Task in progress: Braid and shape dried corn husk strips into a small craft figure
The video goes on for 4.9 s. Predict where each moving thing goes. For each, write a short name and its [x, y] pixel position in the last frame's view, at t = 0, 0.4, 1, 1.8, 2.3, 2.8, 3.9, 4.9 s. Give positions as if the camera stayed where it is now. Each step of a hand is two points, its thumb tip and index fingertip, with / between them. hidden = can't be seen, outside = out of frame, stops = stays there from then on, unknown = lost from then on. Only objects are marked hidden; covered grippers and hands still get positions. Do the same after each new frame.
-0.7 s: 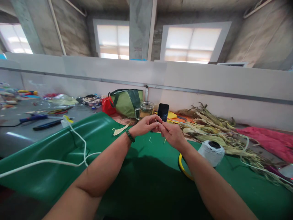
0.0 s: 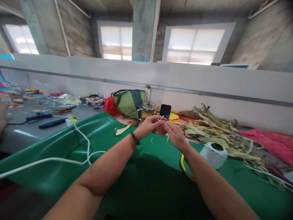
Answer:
small braided corn husk figure: [162, 120] [158, 118] [162, 127] [164, 123] [162, 126] [157, 131] [162, 127] [162, 127]
left hand: [165, 120]/[166, 123] [161, 116]/[158, 121] [165, 130]/[160, 132] [164, 122]/[164, 125] [165, 128]/[160, 131] [161, 128]/[155, 133] [166, 130]/[163, 131] [164, 130]/[161, 127]
right hand: [161, 123]/[159, 132] [171, 117]/[170, 126] [159, 132]/[163, 139] [165, 121]/[167, 131] [161, 130]/[164, 136] [159, 134]/[165, 141] [163, 126]/[166, 132] [168, 121]/[166, 131]

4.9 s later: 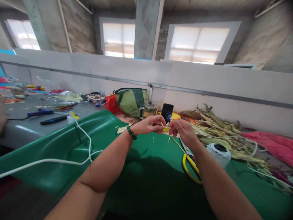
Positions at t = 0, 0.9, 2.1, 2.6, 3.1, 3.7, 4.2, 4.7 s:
left hand: [167, 129]/[165, 127] [167, 126]/[164, 126] [162, 125]/[161, 127] [169, 128]/[166, 125] [168, 128]/[165, 127] [168, 128]/[165, 128] [167, 126]/[162, 128] [169, 123]/[163, 128]
right hand: [173, 121]/[170, 131] [165, 128]/[166, 133] [167, 126]/[166, 127] [167, 126]/[168, 128] [172, 122]/[172, 123] [166, 127]/[169, 133] [165, 129]/[164, 124] [165, 128]/[166, 131]

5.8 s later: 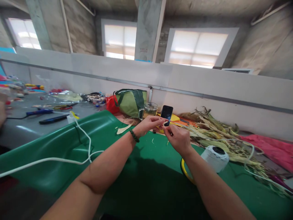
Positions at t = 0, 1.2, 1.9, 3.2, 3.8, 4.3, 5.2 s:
left hand: [166, 120]/[168, 123] [168, 125]/[167, 122] [164, 114]/[168, 116] [167, 120]/[164, 125] [165, 131]/[165, 132] [170, 132]/[167, 134] [164, 116]/[167, 116]
right hand: [164, 127]/[166, 133] [168, 121]/[166, 131] [169, 121]/[168, 132] [164, 123]/[164, 132] [166, 125]/[173, 134] [168, 124]/[170, 137] [168, 121]/[164, 126]

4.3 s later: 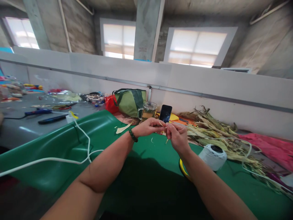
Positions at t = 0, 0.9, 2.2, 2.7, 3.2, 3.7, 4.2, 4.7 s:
small braided corn husk figure: [166, 128] [164, 119] [166, 126] [164, 125] [162, 123] [162, 120] [161, 122] [161, 125]
left hand: [168, 131]/[165, 132] [162, 115]/[166, 115] [170, 125]/[163, 126] [165, 117]/[165, 125] [164, 122]/[160, 125] [159, 111]/[162, 119] [163, 122]/[162, 123] [165, 129]/[162, 130]
right hand: [167, 123]/[169, 136] [166, 120]/[162, 125] [168, 121]/[166, 132] [168, 120]/[168, 131] [162, 124]/[162, 128] [163, 122]/[162, 124] [161, 124]/[161, 125] [162, 125]/[160, 123]

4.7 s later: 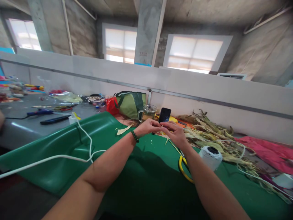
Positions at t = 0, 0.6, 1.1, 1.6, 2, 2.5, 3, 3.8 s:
left hand: [164, 130]/[161, 131] [166, 133]/[165, 133] [165, 129]/[165, 131] [167, 130]/[165, 128] [166, 130]/[164, 127] [167, 132]/[165, 131] [169, 130]/[165, 131] [168, 135]/[167, 134]
right hand: [161, 127]/[160, 125] [163, 124]/[165, 130] [164, 126]/[164, 128] [167, 123]/[166, 126] [162, 131]/[164, 122] [164, 126]/[167, 122] [169, 120]/[168, 121] [169, 122]/[169, 126]

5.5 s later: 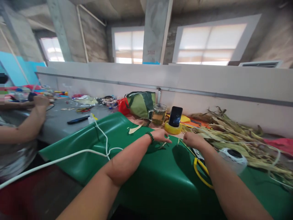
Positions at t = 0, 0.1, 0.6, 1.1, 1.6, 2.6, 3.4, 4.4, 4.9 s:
wide pale corn husk leaf: [134, 129] [134, 129] [144, 125] [154, 120] [159, 119] hidden [173, 137] [175, 138] [174, 136]
right hand: [183, 140]/[185, 145] [183, 139]/[184, 143] [177, 140]/[179, 140] [171, 131]/[172, 134] [187, 133]/[186, 130] [193, 132]/[193, 132] [176, 121]/[177, 121] [170, 125]/[176, 133] [172, 125]/[176, 130]

